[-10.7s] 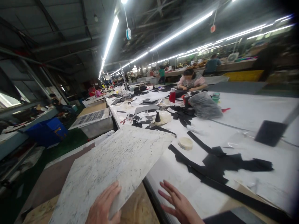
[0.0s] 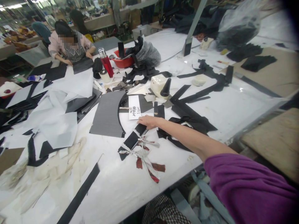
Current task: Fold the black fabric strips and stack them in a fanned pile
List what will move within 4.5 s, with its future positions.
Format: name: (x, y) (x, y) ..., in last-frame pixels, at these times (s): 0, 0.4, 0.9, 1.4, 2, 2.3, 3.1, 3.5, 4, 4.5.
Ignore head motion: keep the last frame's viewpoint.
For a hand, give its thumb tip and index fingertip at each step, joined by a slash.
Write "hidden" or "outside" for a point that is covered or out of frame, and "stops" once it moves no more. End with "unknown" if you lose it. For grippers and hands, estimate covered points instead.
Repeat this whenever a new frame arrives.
stack of black fabric strips: (133, 139) (133, 138) (133, 133) (137, 133) (101, 188) hidden hidden hidden hidden hidden
right hand: (146, 128)/(138, 124) (141, 125)/(139, 120) (134, 129)/(130, 121) (138, 132)/(130, 122) (81, 208)/(64, 165) unknown

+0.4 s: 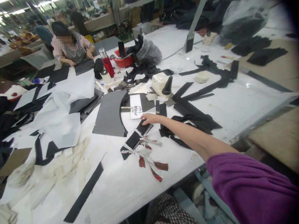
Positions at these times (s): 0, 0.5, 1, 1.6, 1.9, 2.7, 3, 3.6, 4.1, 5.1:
stack of black fabric strips: (135, 137) (135, 132) (138, 133) (103, 186) hidden hidden hidden hidden hidden hidden
right hand: (142, 125)/(140, 119) (135, 128)/(132, 121) (139, 132)/(131, 122) (84, 204)/(67, 164) unknown

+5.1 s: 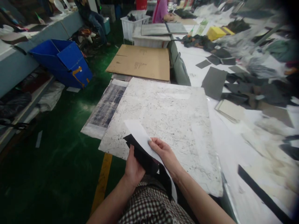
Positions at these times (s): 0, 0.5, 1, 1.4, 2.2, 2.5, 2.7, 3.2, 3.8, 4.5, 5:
stack of black fabric strips: (146, 159) (145, 166) (145, 153) (139, 145) (121, 147) (106, 148) (100, 150) (102, 151) (102, 154) (100, 156) (105, 148)
white translucent strip: (149, 146) (151, 161) (147, 170) (155, 170) (171, 175) (166, 166) (166, 170) (157, 163) (159, 170) (160, 158) (163, 154)
left hand: (135, 145)/(143, 141) (134, 145)/(145, 142) (138, 148)/(140, 143) (139, 148)/(141, 142) (114, 140)/(114, 133) (94, 143)/(95, 136) (87, 145)/(89, 138) (90, 147)/(91, 141) (87, 149)/(88, 143) (87, 152)/(88, 145) (93, 141)/(96, 134)
right hand: (150, 142)/(147, 145) (153, 153)/(149, 151) (149, 162)/(146, 150) (152, 164)/(149, 158) (172, 173)/(172, 175) (164, 165)/(165, 167) (157, 162)/(157, 164) (153, 159)/(155, 160) (150, 163)/(151, 164) (147, 160)/(143, 153) (170, 185)/(166, 172)

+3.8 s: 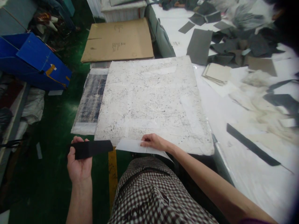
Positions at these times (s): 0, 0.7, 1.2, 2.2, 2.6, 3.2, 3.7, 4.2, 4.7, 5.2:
stack of black fabric strips: (91, 149) (90, 151) (93, 142) (132, 139) (129, 140) (132, 145) (161, 154) (144, 129) (152, 123) (141, 130)
white translucent strip: (143, 148) (147, 136) (146, 126) stops
left hand: (73, 148)/(73, 142) (73, 150)/(73, 144) (76, 138)/(78, 131) (107, 126)/(108, 115) (108, 126)/(105, 114) (136, 145)/(141, 129) (160, 191)/(180, 191) (133, 123)/(130, 116) (133, 113)/(133, 111) (125, 124)/(124, 122)
right hand: (142, 144)/(144, 145) (141, 142)/(136, 137) (166, 158)/(161, 148) (159, 151)/(156, 143) (157, 151)/(156, 142) (146, 159)/(141, 152) (161, 134)/(162, 130) (165, 137)/(163, 135) (172, 127)/(168, 130) (158, 134)/(157, 135)

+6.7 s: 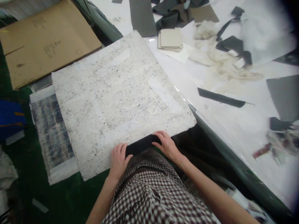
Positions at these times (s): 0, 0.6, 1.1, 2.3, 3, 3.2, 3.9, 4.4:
stack of black fabric strips: (139, 146) (140, 146) (136, 148) (135, 149) (137, 161) (134, 162) (117, 133) (120, 131)
left hand: (131, 154)/(128, 144) (131, 155)/(128, 147) (127, 158)/(121, 148) (120, 163)/(118, 158) (128, 179)/(130, 165) (121, 177)/(121, 163) (102, 143)/(98, 136) (122, 131)/(122, 124)
right hand: (154, 142)/(153, 135) (154, 142)/(151, 134) (153, 142)/(146, 133) (152, 142)/(146, 133) (143, 164)/(135, 155) (154, 157)/(151, 151) (132, 125)/(132, 122) (138, 123)/(137, 119)

